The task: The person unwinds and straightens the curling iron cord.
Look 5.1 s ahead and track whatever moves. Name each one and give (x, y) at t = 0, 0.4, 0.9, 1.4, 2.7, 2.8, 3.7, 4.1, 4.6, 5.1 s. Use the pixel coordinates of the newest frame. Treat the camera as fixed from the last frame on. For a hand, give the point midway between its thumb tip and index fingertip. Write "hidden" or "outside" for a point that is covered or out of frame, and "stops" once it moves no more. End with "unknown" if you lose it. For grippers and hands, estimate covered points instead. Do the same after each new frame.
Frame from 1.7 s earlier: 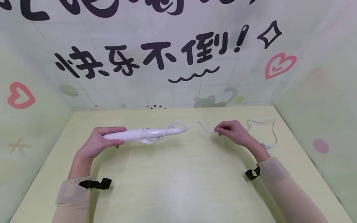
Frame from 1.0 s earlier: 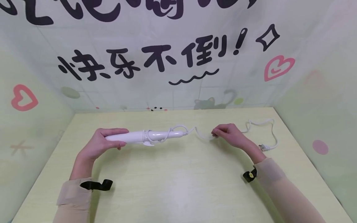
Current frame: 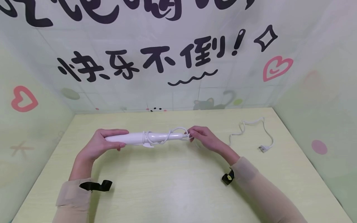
white curling iron: (145, 138) (143, 139) (143, 141) (143, 143) (127, 140) (127, 140) (131, 143) (130, 143) (128, 145) (118, 140)
white power cord with plug: (191, 137) (192, 139) (200, 137) (206, 134) (215, 131) (214, 134) (196, 138) (183, 138) (187, 132) (201, 130)
left hand: (122, 139) (121, 140) (119, 142) (121, 143) (104, 142) (104, 142) (107, 144) (106, 144) (105, 145) (96, 145)
right hand: (183, 133) (186, 139) (191, 139) (198, 136) (213, 131) (213, 131) (180, 122) (169, 130) (183, 131) (198, 129)

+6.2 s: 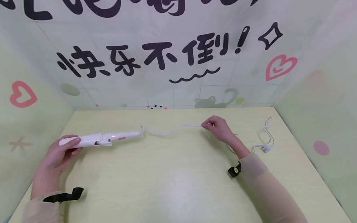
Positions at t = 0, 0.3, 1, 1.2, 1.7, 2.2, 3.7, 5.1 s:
white curling iron: (102, 138) (100, 139) (97, 141) (96, 141) (93, 139) (93, 139) (97, 142) (98, 140)
white power cord with plug: (201, 126) (199, 127) (195, 123) (196, 123) (194, 121) (192, 128) (210, 147) (214, 151)
right hand: (198, 125) (196, 126) (192, 123) (192, 123) (190, 122) (188, 128) (276, 127) (261, 148)

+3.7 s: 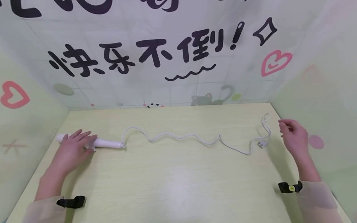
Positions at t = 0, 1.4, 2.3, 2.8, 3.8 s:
right hand: (272, 123) (257, 144) (276, 143) (280, 142) (284, 143)

